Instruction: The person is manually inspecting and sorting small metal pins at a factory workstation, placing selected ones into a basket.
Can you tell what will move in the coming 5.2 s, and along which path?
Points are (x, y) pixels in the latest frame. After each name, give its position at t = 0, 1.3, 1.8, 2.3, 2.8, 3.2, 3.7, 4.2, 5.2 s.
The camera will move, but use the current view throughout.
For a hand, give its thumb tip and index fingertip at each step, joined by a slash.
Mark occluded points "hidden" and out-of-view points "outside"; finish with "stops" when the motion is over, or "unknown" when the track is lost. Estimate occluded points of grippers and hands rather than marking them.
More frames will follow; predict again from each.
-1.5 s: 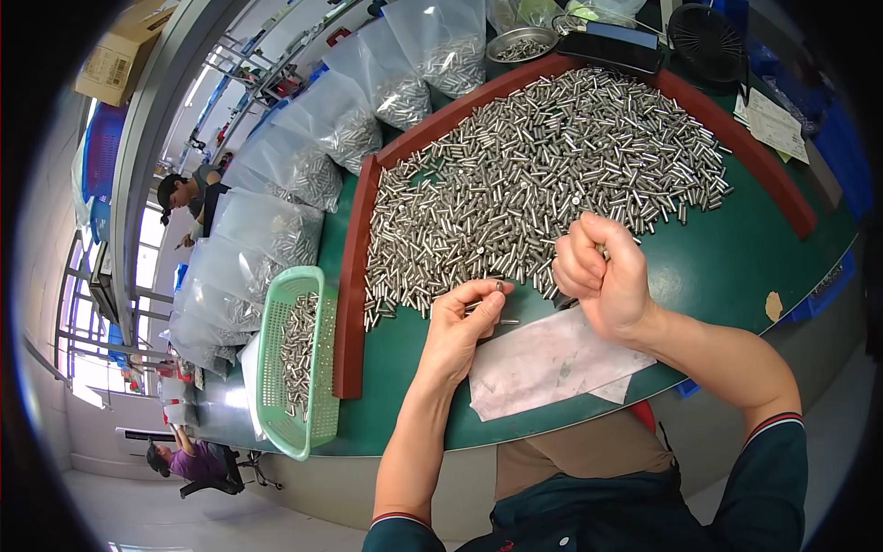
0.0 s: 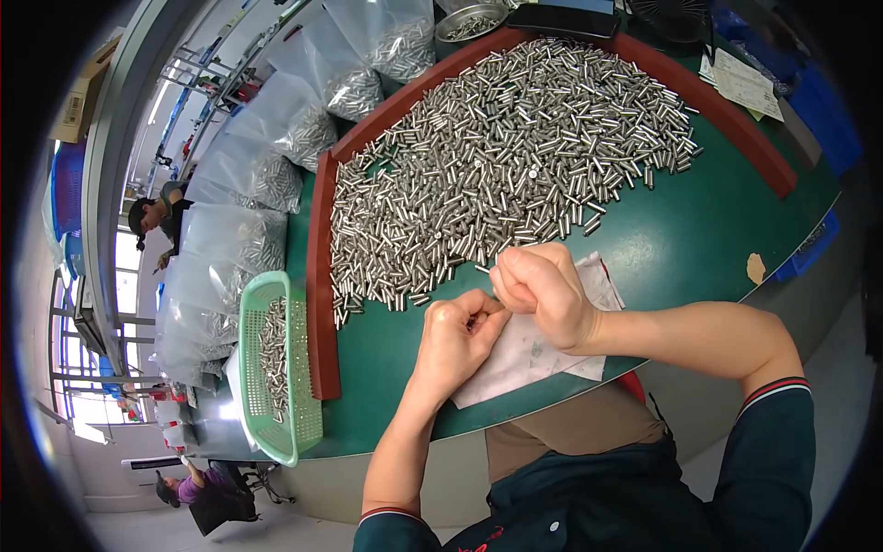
small metal hand file: hidden (524, 303) (522, 306) (520, 305) (519, 305) (518, 306) (521, 306) hidden (514, 318)
handful of small metal pins: (473, 322) (476, 321) (477, 323) (481, 322) (444, 308) (423, 297) (430, 311) hidden (466, 333)
small silver metal pin: hidden hidden hidden hidden hidden hidden (479, 292) (500, 333) (502, 323)
left hand: (499, 314)/(492, 316) (500, 314)/(494, 310) (500, 317)/(494, 313) (502, 313)/(497, 310) (428, 274)/(453, 281) (439, 281)/(433, 278) (467, 302)/(463, 300) (506, 343)/(481, 336) (492, 329)/(485, 328)
right hand: (507, 255)/(536, 299) (522, 228)/(553, 278) (521, 235)/(548, 285) (511, 261)/(539, 299) (515, 236)/(545, 288) (516, 244)/(542, 284) (513, 238)/(544, 287) (511, 238)/(541, 286) (510, 250)/(540, 298)

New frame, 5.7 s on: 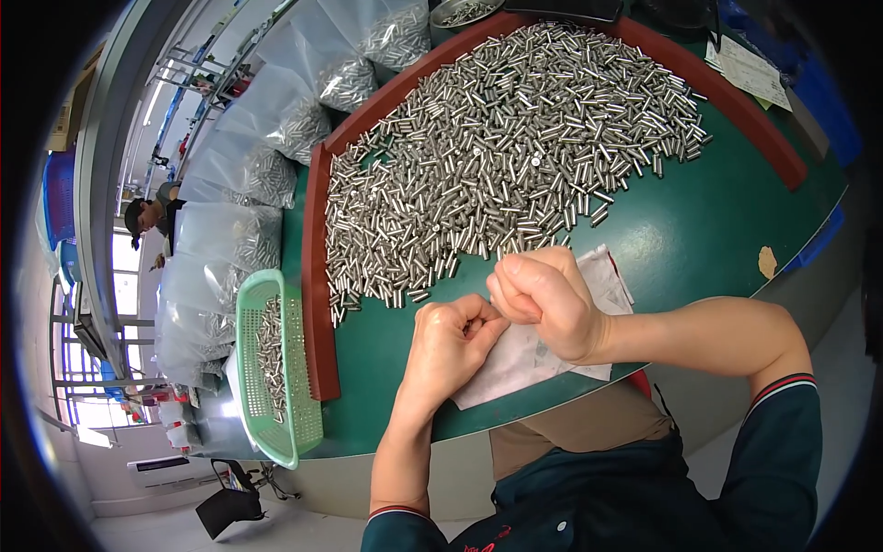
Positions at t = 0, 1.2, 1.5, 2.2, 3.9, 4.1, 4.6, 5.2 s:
left hand: (496, 322)/(487, 323) (209, 354)/(211, 344) (249, 333)/(235, 337) (448, 310)/(461, 280) (421, 6)/(427, 10) (438, 13)/(435, 15) (580, 236)/(589, 220) (441, 264)/(456, 243)
right hand: (506, 267)/(536, 309) (508, 249)/(544, 297) (541, 202)/(568, 264) (608, 120)/(616, 190) (592, 239)/(629, 225) (609, 177)/(642, 171) (629, 118)/(645, 131) (627, 152)/(649, 160)

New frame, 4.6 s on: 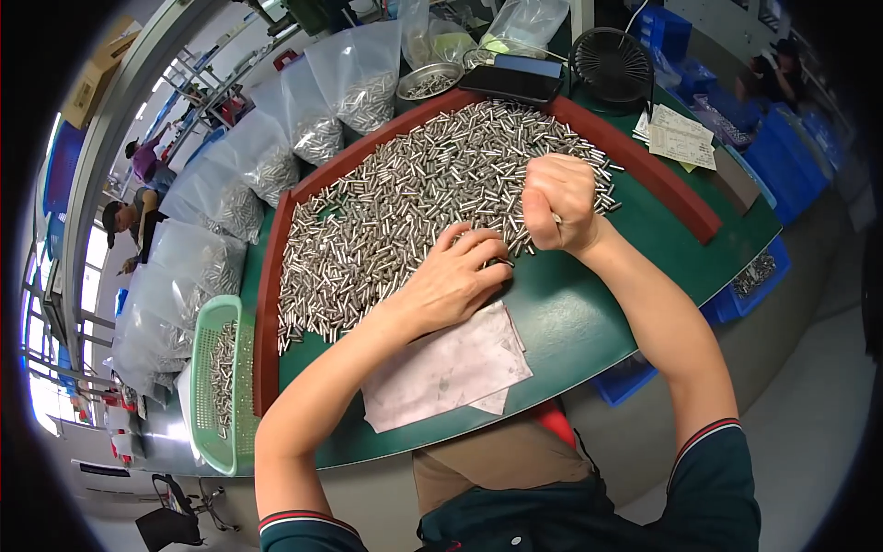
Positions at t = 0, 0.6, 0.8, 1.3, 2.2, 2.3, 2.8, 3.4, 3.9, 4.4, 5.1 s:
small metal hand file: hidden hidden hidden hidden hidden hidden (422, 322) (423, 331) (424, 339) stops
small silver metal pin: hidden hidden hidden hidden hidden hidden hidden (429, 349) (431, 348) (429, 349) (385, 317)
left hand: (488, 290)/(497, 277) (373, 306)/(386, 290) (430, 316)/(440, 301) (384, 310)/(391, 298) (417, 338)/(424, 330) (415, 329)/(417, 322) (410, 337)/(410, 327) (421, 356)/(416, 355) (421, 356)/(416, 356) (422, 354)/(418, 352) (375, 318)/(390, 310)
right hand: (521, 194)/(538, 203) (512, 222)/(534, 227) (501, 243)/(524, 246) (489, 283)/(515, 280) (473, 291)/(500, 297) (460, 272)/(493, 294) (438, 276)/(468, 318) (434, 272)/(459, 318) (437, 273)/(458, 321) (420, 294)/(446, 337) (431, 280)/(456, 326)

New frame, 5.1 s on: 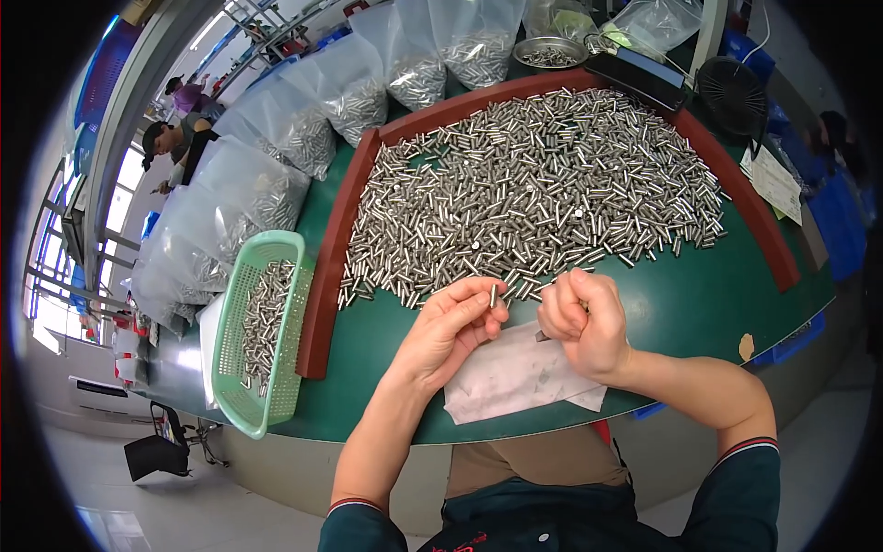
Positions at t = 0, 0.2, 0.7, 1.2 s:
left hand: (482, 295)/(498, 289) (481, 290)/(501, 287) (505, 314)/(495, 307) (498, 292)/(500, 290)

